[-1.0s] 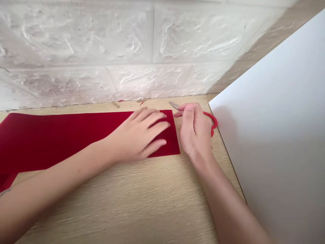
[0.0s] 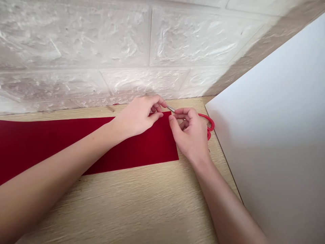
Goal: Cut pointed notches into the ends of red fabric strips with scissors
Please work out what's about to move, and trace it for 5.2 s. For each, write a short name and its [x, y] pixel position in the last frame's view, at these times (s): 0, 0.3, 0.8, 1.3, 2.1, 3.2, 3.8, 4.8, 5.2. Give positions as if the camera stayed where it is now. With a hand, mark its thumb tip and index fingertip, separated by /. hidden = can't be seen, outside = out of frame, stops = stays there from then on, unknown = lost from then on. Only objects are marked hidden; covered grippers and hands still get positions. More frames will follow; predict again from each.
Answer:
long red fabric strip: [81, 142] [78, 143] [84, 140] [79, 141] [83, 148] [91, 141] [91, 141] [93, 141] [96, 140]
left hand: [159, 113]/[166, 109] [160, 114]/[167, 115] [163, 115]/[166, 113] [165, 112]/[172, 109] [163, 117]/[168, 118] [171, 106]/[173, 112] [170, 109]/[175, 110] [170, 110]/[177, 108] [171, 112]/[179, 106]
right hand: [170, 115]/[175, 113] [166, 119]/[174, 113] [168, 119]/[172, 114] [172, 114]/[173, 116] [168, 118]/[170, 119] [173, 110]/[174, 113] [173, 114]/[175, 116] [174, 113]/[176, 115] [176, 111]/[180, 113]

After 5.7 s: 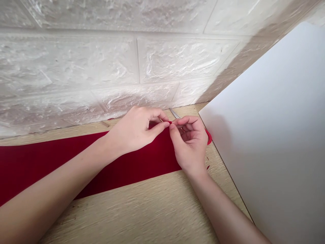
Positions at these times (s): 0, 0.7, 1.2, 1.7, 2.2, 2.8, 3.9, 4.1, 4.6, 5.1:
long red fabric strip: [89, 162] [82, 158] [81, 160] [80, 158] [79, 158] [78, 158] [76, 160] [78, 160] [81, 160] [76, 163]
left hand: [168, 123]/[170, 125] [158, 107]/[156, 113] [155, 109]/[154, 112] [154, 112]/[154, 113] [154, 110]/[155, 113] [154, 106]/[148, 110] [152, 106]/[151, 109] [151, 105]/[150, 109] [151, 99]/[150, 104] [156, 103]/[153, 106]
right hand: [171, 124]/[179, 124] [175, 122]/[167, 133] [162, 149]/[176, 159] [161, 144]/[176, 158] [165, 136]/[166, 145] [157, 141]/[163, 162] [162, 155]/[180, 167] [164, 152]/[179, 163] [168, 141]/[182, 154] [168, 153]/[177, 160]

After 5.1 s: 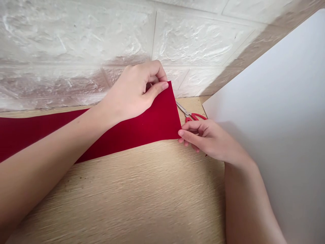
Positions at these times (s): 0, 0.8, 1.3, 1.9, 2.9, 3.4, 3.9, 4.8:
long red fabric strip: [89, 134] [87, 135] [97, 132] [97, 132] [96, 133] [95, 133] [96, 133] [100, 132]
left hand: [167, 84]/[164, 88] [177, 107]/[178, 106] [176, 138]/[173, 137] [178, 141]/[174, 137] [172, 136]/[173, 138] stops
right hand: [174, 134]/[181, 143] [176, 133]/[183, 141] [178, 132]/[181, 143] [179, 144]/[183, 148] [176, 143]/[179, 143] [176, 140]/[179, 136] [177, 140]/[180, 134] [179, 138]/[178, 138]

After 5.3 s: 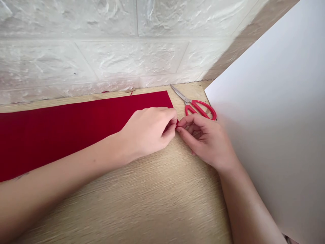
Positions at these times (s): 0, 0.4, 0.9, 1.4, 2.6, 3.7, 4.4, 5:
long red fabric strip: [84, 126] [89, 125] [91, 125] [92, 125] [94, 125] [95, 124] [91, 126] [85, 123]
right hand: [179, 129]/[179, 130] [181, 128]/[179, 129] [180, 127]/[180, 129] [180, 126]/[180, 129] [178, 126]/[174, 127] [188, 122]/[179, 122] [180, 126]/[176, 126] [173, 126]/[169, 125]

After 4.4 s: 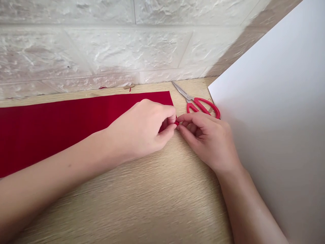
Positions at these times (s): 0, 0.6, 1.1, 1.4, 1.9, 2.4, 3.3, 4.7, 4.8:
long red fabric strip: [84, 123] [77, 120] [76, 120] [75, 120] [65, 132] [56, 134] [53, 135] [46, 136] [46, 136]
red-handled scissors: [193, 102] [193, 102] [193, 102] [193, 102] [193, 102] [189, 102] [185, 103] stops
left hand: [170, 127]/[169, 133] [166, 121]/[165, 129] [166, 121]/[163, 129] [168, 123]/[161, 132] [176, 141]/[171, 120] [161, 155]/[165, 125] [125, 135]/[115, 106] [129, 143]/[113, 105] [129, 142]/[113, 105]
right hand: [180, 126]/[175, 125] [172, 125]/[169, 124] [173, 123]/[168, 126] [171, 126]/[166, 126] [178, 121]/[171, 122] [179, 129]/[172, 131] [179, 134]/[173, 135] [181, 137]/[171, 139] [181, 137]/[171, 139]

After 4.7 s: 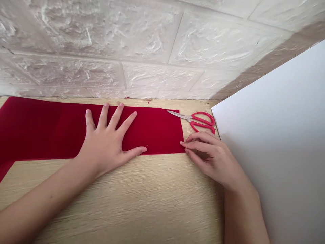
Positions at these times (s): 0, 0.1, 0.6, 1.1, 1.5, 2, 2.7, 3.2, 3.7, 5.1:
long red fabric strip: [87, 131] [87, 131] [88, 131] [90, 127] [90, 128] [92, 129] [93, 131] [94, 130] [95, 130] [99, 129]
left hand: [145, 146]/[134, 113] [145, 145]/[134, 113] [144, 147]/[134, 113] [129, 149]/[135, 141] [123, 149]/[129, 146] [120, 148]/[126, 148] [110, 149]/[123, 150] [115, 149]/[127, 151] [124, 151]/[128, 147] [96, 153]/[104, 151]

